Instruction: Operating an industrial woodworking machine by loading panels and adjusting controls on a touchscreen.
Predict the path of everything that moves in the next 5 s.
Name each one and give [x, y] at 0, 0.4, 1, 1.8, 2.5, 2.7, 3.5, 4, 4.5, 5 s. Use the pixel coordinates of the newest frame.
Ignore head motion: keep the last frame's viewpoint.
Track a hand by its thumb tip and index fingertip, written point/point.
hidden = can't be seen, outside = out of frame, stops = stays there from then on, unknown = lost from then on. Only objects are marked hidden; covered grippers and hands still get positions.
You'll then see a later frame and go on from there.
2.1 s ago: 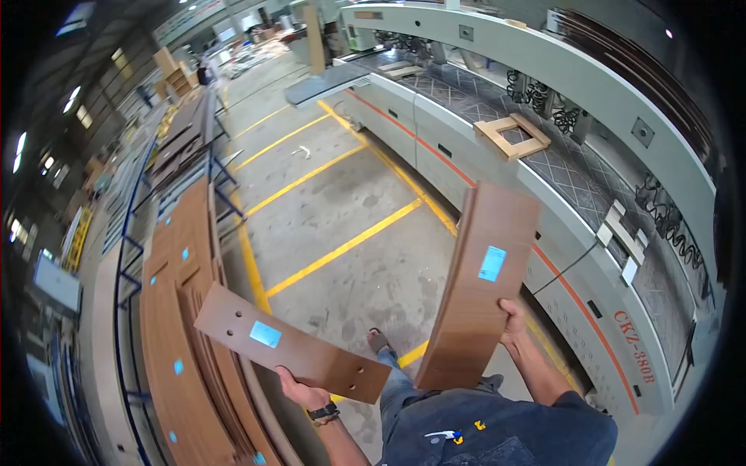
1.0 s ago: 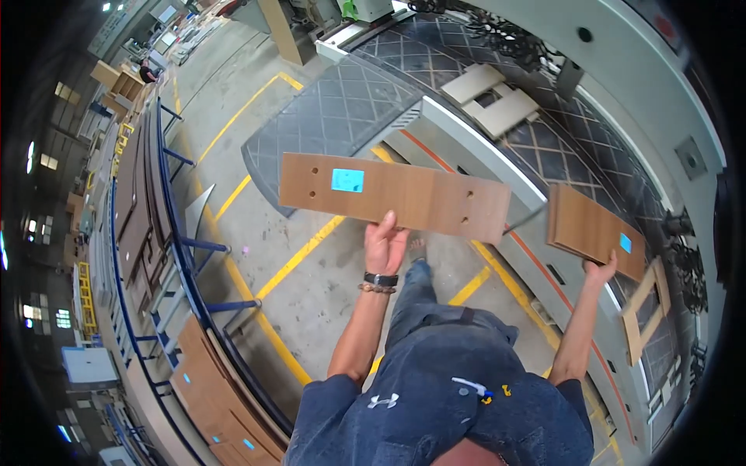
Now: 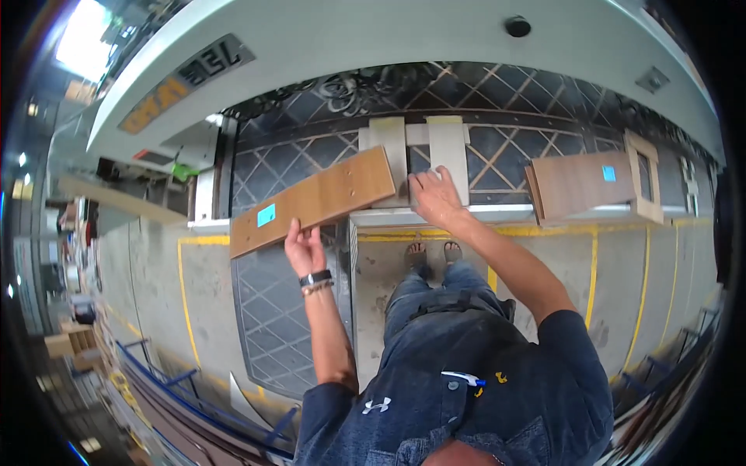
narrow wooden panel with drilled holes: [315, 200] [394, 128] [436, 69] [422, 66] [446, 54] stops
whitish wooden jig with yellow tape: [416, 161] [471, 221] [490, 227] [482, 204] [440, 114] [436, 103] [430, 99] [431, 97] [436, 102] [436, 102]
left hand: [292, 221]/[292, 212] [387, 131]/[390, 130] [408, 85]/[415, 72] [386, 108]/[378, 93] [421, 150]/[384, 128] [407, 127]/[380, 106] [394, 102]/[381, 99] [390, 101]/[370, 101] [320, 236]/[315, 237] [324, 264]/[315, 262]
right hand: [416, 209]/[416, 179] [460, 279]/[466, 253] [472, 299]/[475, 275] [470, 270]/[469, 260] [449, 149]/[482, 128] [442, 130]/[479, 114] [436, 122]/[472, 109] [444, 130]/[471, 104] [617, 96]/[652, 90] [609, 86]/[641, 78]

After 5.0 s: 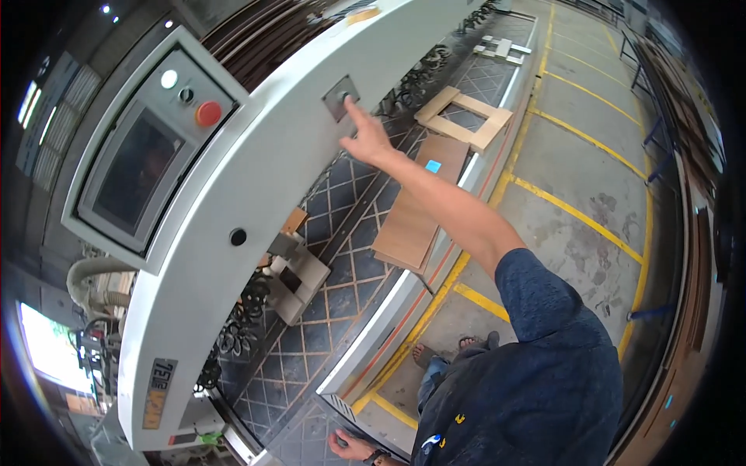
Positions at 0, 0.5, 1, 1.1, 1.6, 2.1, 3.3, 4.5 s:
wide brown wooden panel: [420, 204] [420, 204] [420, 204] [420, 204] [420, 204] [420, 204] [403, 240] [420, 235]
wide brown wooden panel: [420, 211] [420, 211] [420, 211] [420, 211] [420, 211] [420, 211] [420, 211] [492, 281]
left hand: [338, 431]/[335, 434] [343, 420]/[334, 423] [358, 423]/[339, 424] [358, 423]/[339, 424] [353, 424]/[335, 424] [354, 416]/[334, 420] [359, 283]/[386, 274] [378, 271]/[401, 268]
right hand: [343, 141]/[350, 98] [366, 158]/[366, 125] [526, 338]/[529, 338] [528, 347]/[531, 348] [491, 318]/[492, 317] [517, 349]/[519, 345] [424, 266]/[414, 270] [505, 305]/[502, 291]

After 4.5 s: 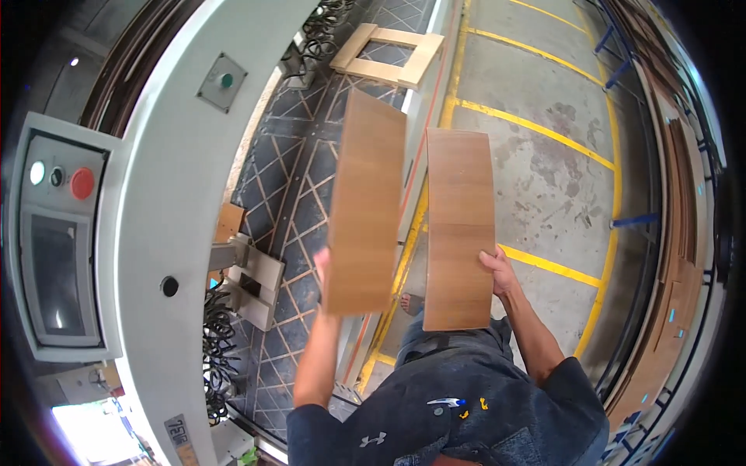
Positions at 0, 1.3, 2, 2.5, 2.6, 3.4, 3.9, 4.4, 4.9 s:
wide brown wooden panel: [365, 200] [357, 439] [367, 448] [363, 453] stops
wide brown wooden panel: [459, 230] [364, 434] [373, 439] [367, 444] stops
left hand: [329, 255]/[355, 240] [385, 443]/[375, 438] [386, 458]/outside [380, 432]/[360, 462] [381, 430]/[361, 460] [382, 430]/[368, 461] [380, 432]/[367, 462] [377, 435]/[365, 464] [377, 438]/[366, 465]
right hand: [480, 254]/[473, 236] [402, 349]/[381, 337] [419, 298]/[410, 294] [353, 196]/[345, 189] [352, 186]/[344, 179] [355, 199]/[345, 195] [355, 203]/[346, 199] [353, 210]/[345, 205] [352, 215]/[345, 209]

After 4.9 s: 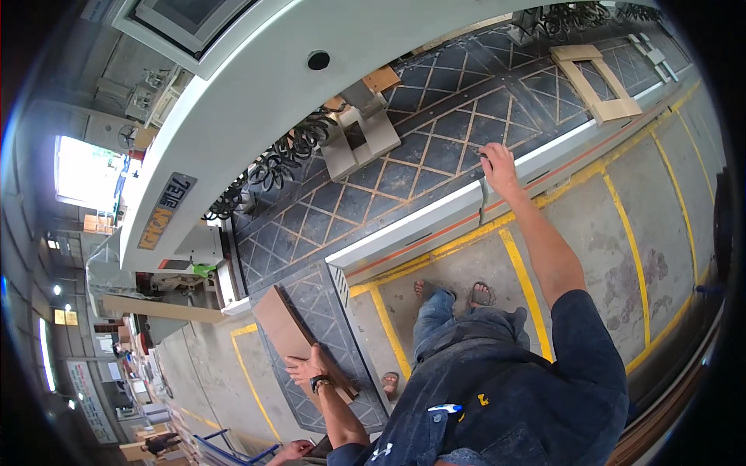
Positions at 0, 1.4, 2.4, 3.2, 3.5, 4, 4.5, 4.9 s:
left hand: [318, 347]/[284, 360] [328, 341]/[292, 357] [329, 332]/[296, 348] stops
right hand: [484, 161]/[482, 152] [492, 143]/[490, 135] [435, 187]/[428, 172] [470, 174]/[462, 162] [496, 185]/[489, 172] [474, 229]/[471, 215] [504, 214]/[504, 205] [434, 280]/[433, 274]

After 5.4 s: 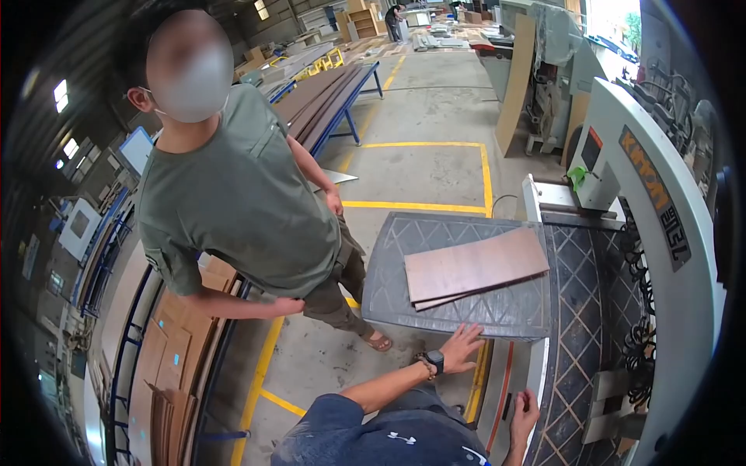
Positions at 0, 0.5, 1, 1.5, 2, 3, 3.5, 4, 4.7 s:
narrow wooden panel with drilled holes: [635, 402] [635, 402] [635, 402] [626, 415] [618, 427] [619, 396] [618, 428] [637, 408] [634, 416]
whitish wooden jig with yellow tape: [611, 405] [611, 405] [604, 417] outside stops
left hand: [474, 363]/[483, 337] [471, 355]/[480, 335] [539, 393]/[554, 382] [546, 397]/[558, 388] [513, 414]/[527, 403] [561, 378]/[597, 362] [614, 393]/[622, 398] [631, 383]/[630, 381] outside
right hand: [520, 399]/[525, 391] [570, 400]/[585, 395] [570, 425]/[583, 429] outside [588, 441]/[597, 438] [546, 447]/[557, 445] [545, 443]/[556, 443] [548, 441]/[557, 442] outside

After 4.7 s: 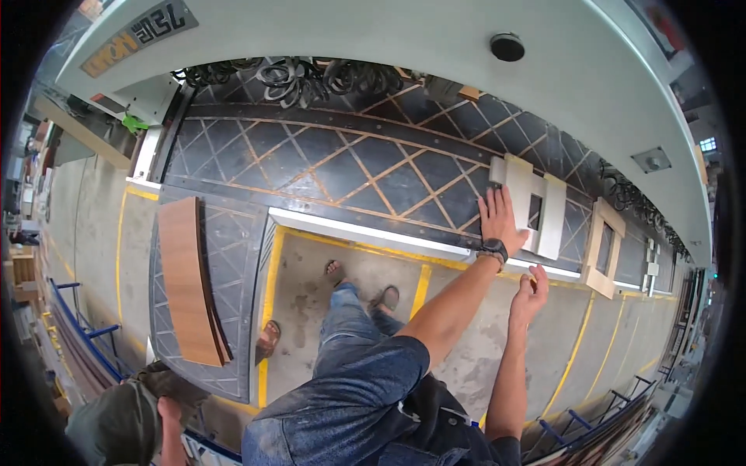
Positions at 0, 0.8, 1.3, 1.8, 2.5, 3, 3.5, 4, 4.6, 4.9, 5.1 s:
whitish wooden jig with yellow tape: [530, 210] [400, 115] [395, 112] [394, 108] stops
left hand: [527, 234]/[503, 186] [375, 129]/[339, 108] [381, 119]/[342, 102] [383, 143]/[383, 115] [256, 305]/[236, 293] [257, 317]/[235, 299] stops
right hand: [527, 277]/[533, 268] [410, 131]/[443, 122] [410, 199]/[436, 184] [425, 247]/[449, 232] [615, 166]/[647, 158] [520, 220]/[527, 211] stops

